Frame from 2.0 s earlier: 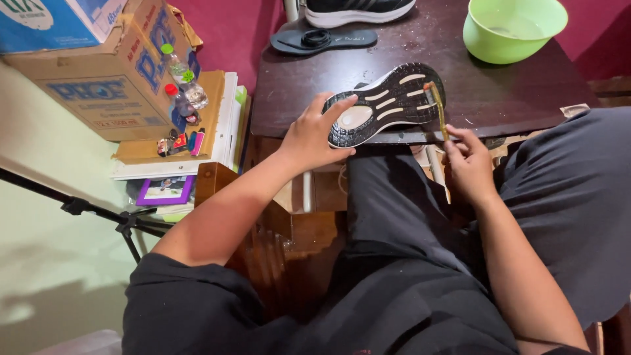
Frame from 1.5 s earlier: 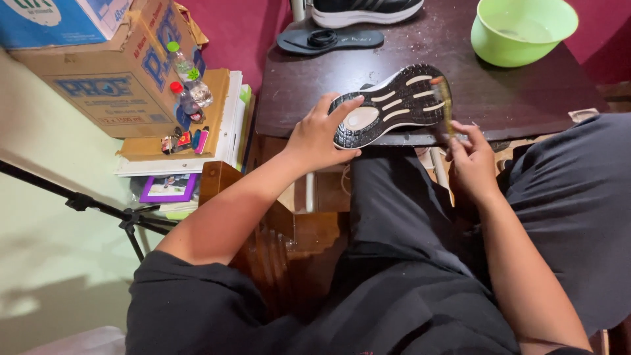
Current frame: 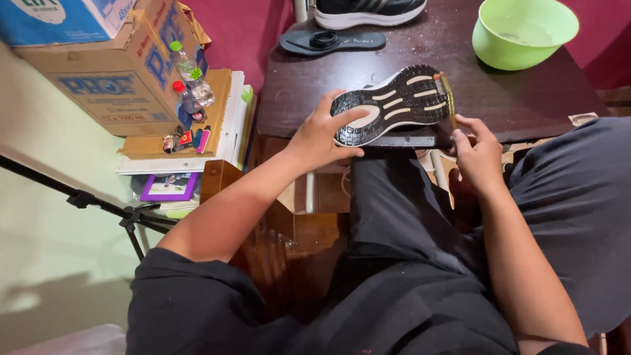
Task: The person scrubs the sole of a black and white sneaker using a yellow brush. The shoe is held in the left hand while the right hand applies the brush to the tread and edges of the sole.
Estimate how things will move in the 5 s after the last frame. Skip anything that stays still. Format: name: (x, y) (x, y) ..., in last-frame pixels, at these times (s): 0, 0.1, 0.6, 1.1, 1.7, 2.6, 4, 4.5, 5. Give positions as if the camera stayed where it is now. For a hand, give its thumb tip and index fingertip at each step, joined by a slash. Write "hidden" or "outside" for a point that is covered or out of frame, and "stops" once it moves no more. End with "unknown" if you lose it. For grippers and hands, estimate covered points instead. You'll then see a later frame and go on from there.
yellow toothbrush: (451, 104) (440, 106) (440, 102) (431, 101) (444, 108) (442, 128) (447, 107) (425, 114) (408, 107)
left hand: (363, 156)/(366, 113) (363, 155)/(369, 110) (361, 155)/(364, 111) (357, 153)/(344, 116) (359, 152)/(351, 84) (363, 153)/(349, 83) (365, 137)/(337, 96) (367, 140)/(340, 100) (368, 137)/(341, 101)
right hand: (457, 132)/(454, 117) (451, 140)/(446, 121) (450, 133)/(447, 116) (444, 130)/(440, 110) (455, 142)/(451, 119) (453, 157)/(450, 143) (455, 142)/(456, 122) (440, 143)/(436, 124) (425, 132)/(417, 116)

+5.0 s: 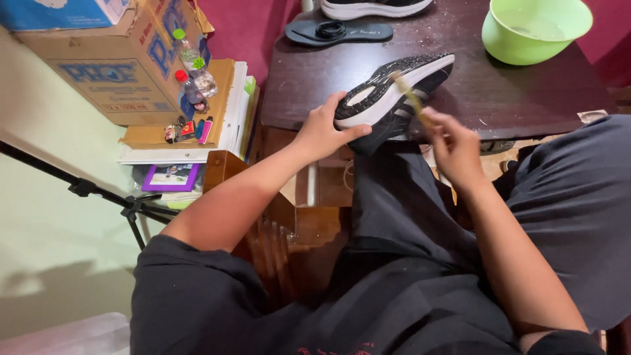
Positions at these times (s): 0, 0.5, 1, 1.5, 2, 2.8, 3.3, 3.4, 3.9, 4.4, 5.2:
black and white sneaker: (393, 99) (397, 100) (412, 96) (419, 115) stops
yellow toothbrush: (414, 102) (417, 108) (447, 106) (447, 142) (433, 161) (412, 182) (471, 131) (472, 133) (414, 173) (423, 168) (475, 110)
left hand: (373, 130)/(346, 94) (371, 133)/(348, 91) (386, 147)/(372, 90) (380, 166)/(393, 116) (388, 168)/(384, 107) (377, 170)/(378, 111) (382, 172)/(380, 113) (383, 171)/(380, 113) (381, 172)/(380, 113) (376, 169)/(380, 114) (381, 171)/(377, 111)
right hand: (430, 127)/(422, 111) (430, 134)/(425, 116) (455, 136)/(457, 119) (456, 173)/(449, 173) (451, 196)/(443, 189) (441, 207)/(435, 219) (484, 164)/(474, 184) (483, 165)/(474, 185) (440, 195)/(437, 205) (443, 193)/(436, 195) (485, 143)/(478, 163)

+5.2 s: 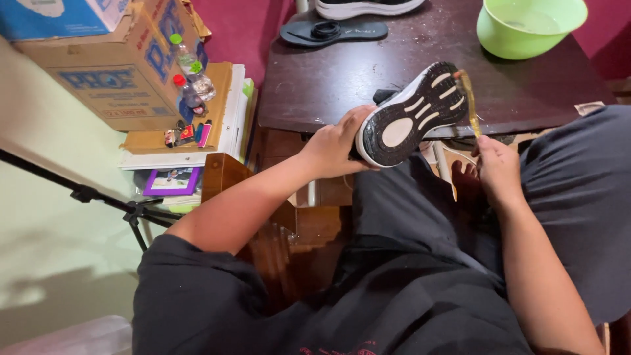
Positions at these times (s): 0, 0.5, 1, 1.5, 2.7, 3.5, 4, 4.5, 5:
black and white sneaker: (412, 113) (413, 115) (412, 115) (413, 115) (413, 113) (410, 97) stops
yellow toothbrush: (471, 106) (416, 153) (425, 154) (426, 140) (461, 125) (455, 128) (450, 123) (434, 112) (434, 107)
left hand: (378, 169)/(373, 109) (378, 168)/(376, 111) (375, 167)/(376, 111) (379, 168)/(377, 110) (377, 167)/(375, 107) (363, 140)/(376, 97) (369, 146)/(383, 110) stops
right hand: (482, 138)/(475, 158) (443, 176)/(441, 186) (441, 179)/(437, 183) (447, 168)/(446, 186) (470, 160)/(458, 180) (465, 160)/(456, 181) (463, 157)/(455, 176) (446, 145)/(439, 168) (444, 141)/(438, 163)

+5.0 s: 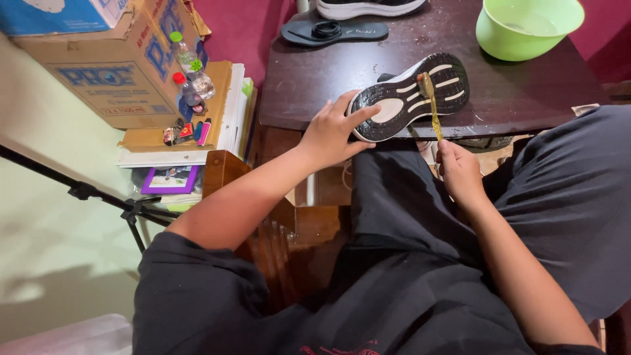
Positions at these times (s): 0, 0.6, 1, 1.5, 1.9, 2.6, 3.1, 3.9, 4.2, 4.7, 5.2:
yellow toothbrush: (434, 106) (436, 121) (426, 114) (424, 129) (421, 130) (418, 131) (431, 129) (432, 133) (440, 125) (433, 130) (439, 126)
left hand: (371, 145)/(382, 105) (369, 147)/(381, 112) (369, 148)/(382, 114) (370, 146)/(380, 113) (369, 148)/(381, 117) (367, 152)/(381, 120) (366, 151)/(382, 119) (373, 150)/(374, 113) (374, 150)/(374, 96) stops
right hand: (444, 141)/(438, 162) (447, 156)/(443, 179) (441, 148)/(438, 171) (437, 162)/(437, 186) (438, 163)/(435, 183) (439, 161)/(439, 176) (448, 160)/(445, 175) (446, 161)/(444, 178) (453, 156)/(445, 172) (449, 157)/(443, 176) (449, 157)/(441, 177)

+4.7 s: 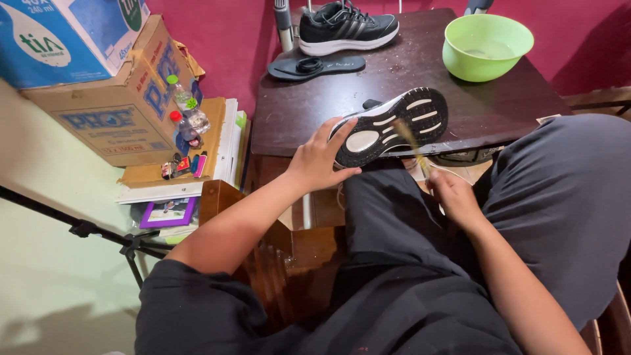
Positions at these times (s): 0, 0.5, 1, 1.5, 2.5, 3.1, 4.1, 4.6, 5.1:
black and white sneaker: (389, 128) (389, 128) (389, 128) (390, 126) (383, 121) (366, 115) (368, 125) stops
yellow toothbrush: (414, 149) (419, 144) (419, 137) (420, 122) (417, 120) (401, 106) (420, 130) (423, 154) (423, 145)
left hand: (360, 171)/(355, 119) (359, 172)/(354, 119) (359, 172)/(355, 120) (359, 171)/(356, 119) (358, 165)/(360, 128) (328, 156)/(327, 102) (348, 144)/(359, 136) (335, 157)/(348, 119) (337, 152)/(348, 121)
right hand: (432, 172)/(429, 190) (431, 173)/(426, 192) (431, 166)/(428, 186) (434, 153)/(431, 171) (428, 150)/(427, 170) (415, 134)/(413, 156) (429, 162)/(424, 181) (433, 189)/(428, 209) (432, 179)/(428, 199)

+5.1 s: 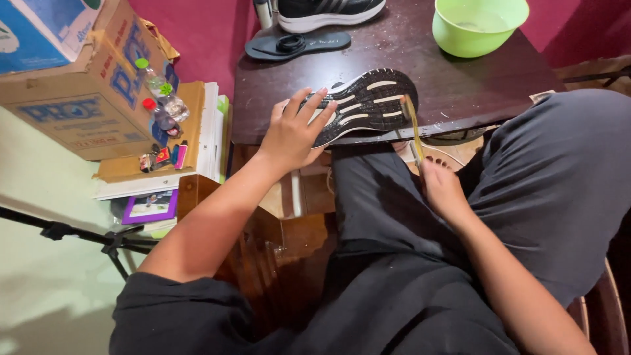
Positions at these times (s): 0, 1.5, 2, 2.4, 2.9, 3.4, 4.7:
yellow toothbrush: (414, 128) (405, 95) (413, 113) (408, 124) (397, 127) (399, 120) (387, 101)
right hand: (423, 164)/(419, 185) (412, 132)/(414, 151) (424, 143)/(420, 160) (421, 155)/(417, 173) (414, 154)/(414, 166) (413, 146)/(414, 159) (403, 127)/(400, 141)

